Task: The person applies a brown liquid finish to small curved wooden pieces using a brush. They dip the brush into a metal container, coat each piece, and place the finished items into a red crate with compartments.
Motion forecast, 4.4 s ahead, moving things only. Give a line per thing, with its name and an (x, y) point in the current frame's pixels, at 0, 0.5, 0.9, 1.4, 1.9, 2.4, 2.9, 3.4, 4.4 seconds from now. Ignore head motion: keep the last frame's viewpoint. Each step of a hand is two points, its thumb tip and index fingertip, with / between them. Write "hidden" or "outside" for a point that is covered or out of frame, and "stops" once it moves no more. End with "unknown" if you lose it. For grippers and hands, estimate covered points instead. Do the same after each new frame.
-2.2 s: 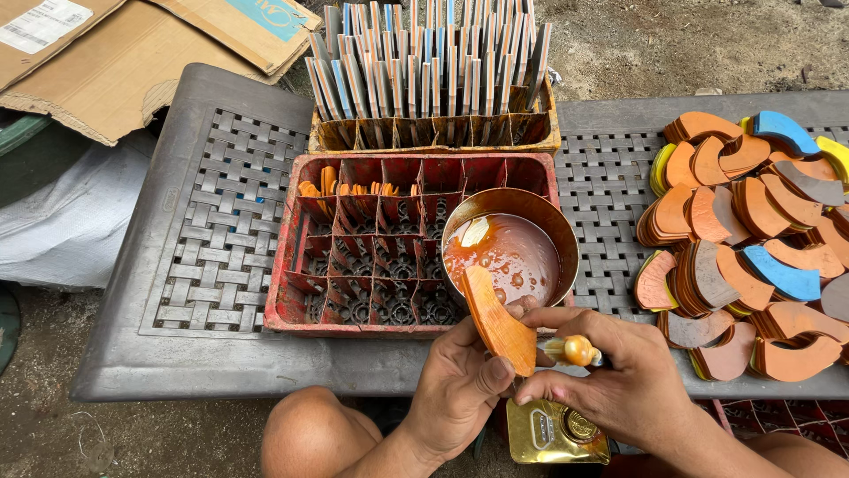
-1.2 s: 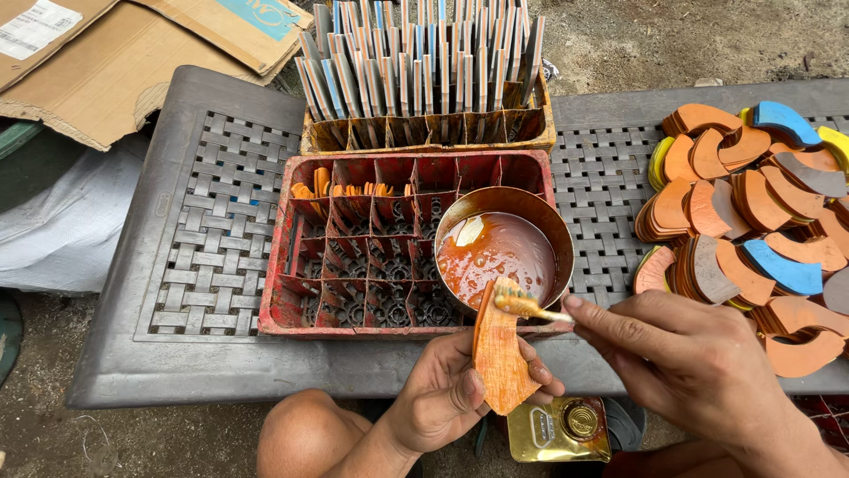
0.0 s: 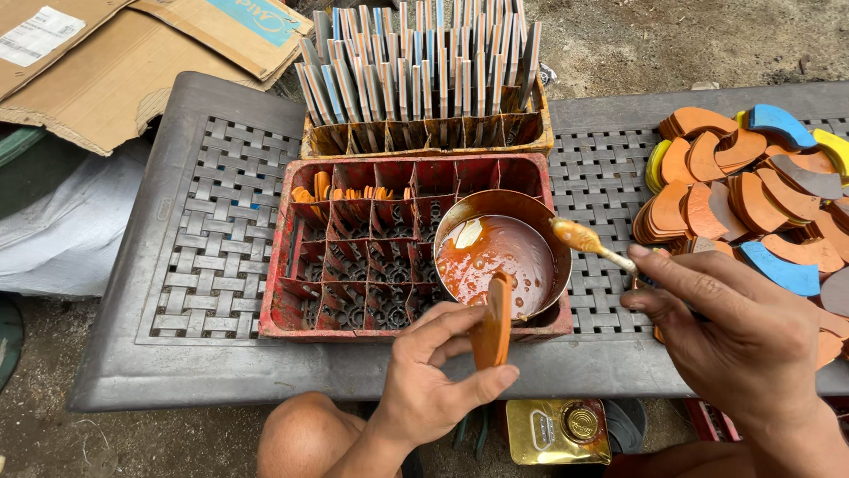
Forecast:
white toothbrush used as a brush: (610, 255) (519, 325) (546, 293) (549, 297) (578, 277) (650, 278) (628, 286) (577, 235) (381, 148)
curved orange piece: (495, 323) (468, 317) (477, 320) (484, 319) (479, 315) (499, 331) (522, 350) (474, 326) (398, 191)
left hand: (510, 374)/(494, 311) (481, 334)/(454, 292) (485, 340)/(462, 299) (488, 345)/(468, 300) (487, 343)/(462, 298) (503, 370)/(487, 313) (523, 401)/(511, 329) (459, 377)/(459, 303) (313, 240)/(272, 213)
right hand: (639, 291)/(644, 249) (560, 356)/(536, 313) (588, 321)/(575, 291) (595, 321)/(578, 291) (599, 294)/(590, 262) (591, 327)/(578, 284) (563, 337)/(550, 312) (542, 313)/(536, 297) (393, 184)/(402, 173)

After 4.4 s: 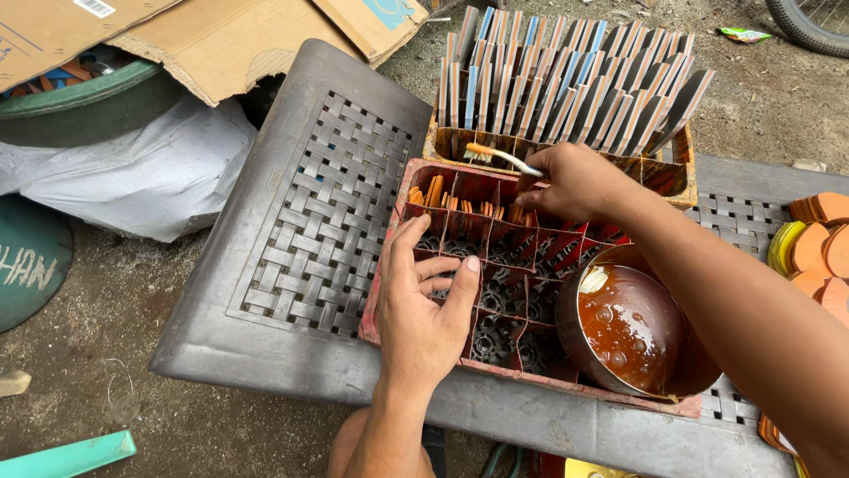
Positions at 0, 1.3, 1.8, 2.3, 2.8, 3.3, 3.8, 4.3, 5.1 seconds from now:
white toothbrush used as a brush: (517, 163) (499, 199) (499, 191) (503, 189) (502, 186) (502, 189) (503, 191) (503, 202) (507, 187)
left hand: (471, 260)/(424, 216) (487, 270)/(457, 235) (491, 273)/(467, 244) (494, 276)/(472, 249) (496, 277)/(473, 251) (498, 279)/(474, 252) (499, 279)/(476, 252) (502, 281)/(478, 254) (506, 282)/(482, 255)
right hand: (521, 204)/(530, 195) (513, 219)/(515, 205) (506, 216)/(516, 204) (506, 220)/(514, 205) (513, 217)/(515, 203) (508, 221)/(518, 216) (519, 221)/(521, 220) (516, 227)/(514, 218) (522, 212)/(522, 210)

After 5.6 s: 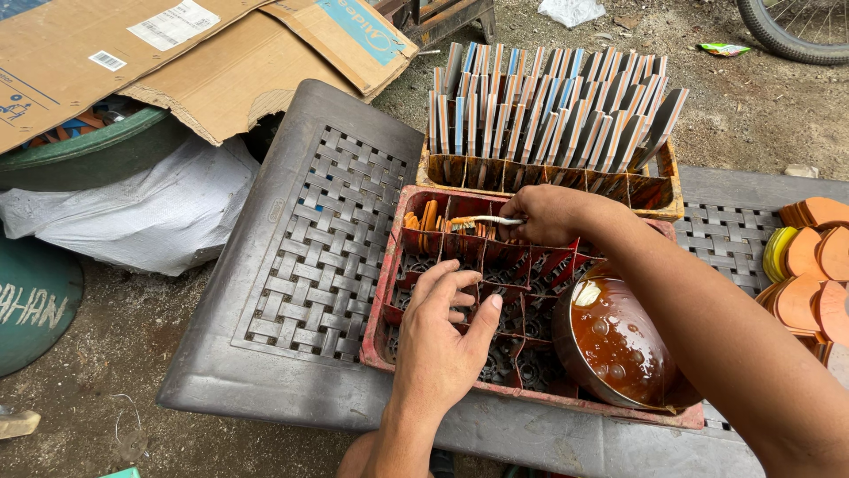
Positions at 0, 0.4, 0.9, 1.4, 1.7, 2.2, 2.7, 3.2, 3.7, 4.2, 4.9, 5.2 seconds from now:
white toothbrush used as a brush: (497, 219) (498, 217) (499, 210) (502, 208) (500, 215) (501, 214) (505, 197) (501, 200) (489, 218) (495, 215) (506, 197) (489, 206)
right hand: (513, 238)/(507, 239) (513, 238)/(520, 237) (504, 241)/(517, 234) (510, 239)/(523, 232) (513, 241)/(516, 231) (524, 241)/(516, 218) (519, 226)/(523, 206) (521, 246)/(520, 202) (518, 233)/(519, 227) (531, 223)/(517, 216) (523, 246)/(526, 204) (519, 251)/(513, 209)

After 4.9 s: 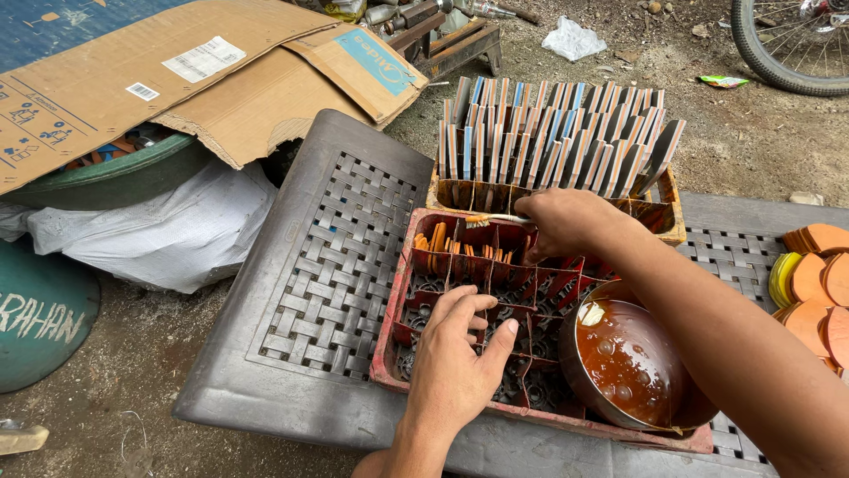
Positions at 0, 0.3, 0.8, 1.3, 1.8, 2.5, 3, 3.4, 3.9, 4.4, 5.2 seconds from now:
white toothbrush used as a brush: (511, 218) (495, 227) (491, 227) (500, 217) (505, 210) (513, 195) (479, 224) (484, 228) (485, 216) stops
right hand: (528, 265)/(531, 224) (524, 270)/(518, 229) (526, 267)/(516, 231) (531, 239)/(519, 221) (518, 239)/(528, 222) (511, 242)/(534, 221) (501, 259)/(501, 226) (513, 236)/(514, 228) (499, 248)/(514, 230) (505, 257)/(511, 226) (513, 225)/(512, 216)

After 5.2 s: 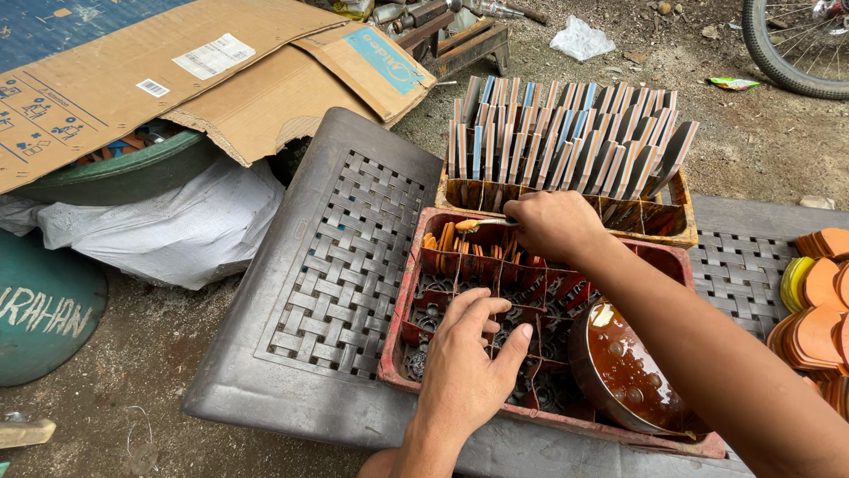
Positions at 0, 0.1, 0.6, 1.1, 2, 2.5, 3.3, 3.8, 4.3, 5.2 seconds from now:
white toothbrush used as a brush: (497, 222) (496, 218) (502, 228) (505, 254) (504, 249) (504, 256) (605, 221) (592, 238) (645, 284) (582, 370)
curved orange piece: hidden hidden hidden hidden hidden hidden (517, 304) (484, 301) (496, 307) (535, 316)
curved orange piece: hidden hidden hidden hidden hidden hidden (592, 271) (562, 305) (588, 330) (557, 292)
left hand: (526, 330)/(503, 304) (526, 330)/(503, 304) (528, 331)/(503, 304) (525, 332)/(502, 306) (525, 333)/(502, 307) (524, 333)/(502, 307) (503, 324)/(483, 306) (478, 320)/(477, 301) (499, 313)/(476, 272) (531, 325)/(526, 290)
right hand: (523, 226)/(522, 218) (514, 228)/(526, 217) (519, 253)/(529, 246) (528, 257)/(507, 252) (522, 261)/(516, 259) (530, 261)/(535, 265) (608, 249)/(599, 243) (577, 290)/(571, 282) (620, 326)/(603, 314) (558, 378)/(547, 358)

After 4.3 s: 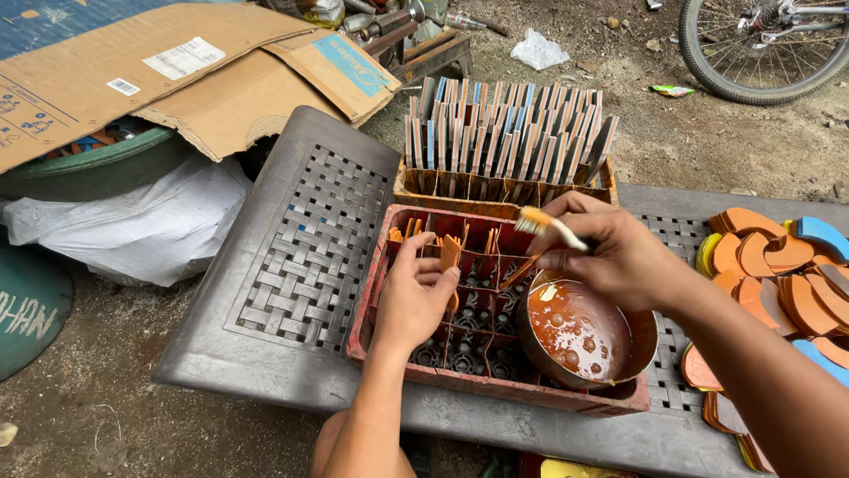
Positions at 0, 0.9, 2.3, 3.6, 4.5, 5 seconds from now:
white toothbrush used as a brush: (562, 230) (518, 308) (482, 208) (497, 182) (468, 223) (470, 218)
curved orange piece: (451, 268) (481, 269) (466, 271) (402, 238) (406, 243) (410, 249)
curved orange piece: (520, 272) (496, 245) (475, 268) (408, 235) (411, 239) (415, 244)
left hand: (453, 272)/(434, 238) (476, 273)/(476, 251) (467, 267)/(447, 230) (436, 256)/(412, 225) (438, 252)/(411, 230) (440, 257)/(414, 235)
right hand: (546, 268)/(531, 257) (498, 316)/(490, 301) (466, 263)/(458, 230) (500, 218)/(501, 211) (489, 222)/(483, 217) (477, 234)/(475, 214)

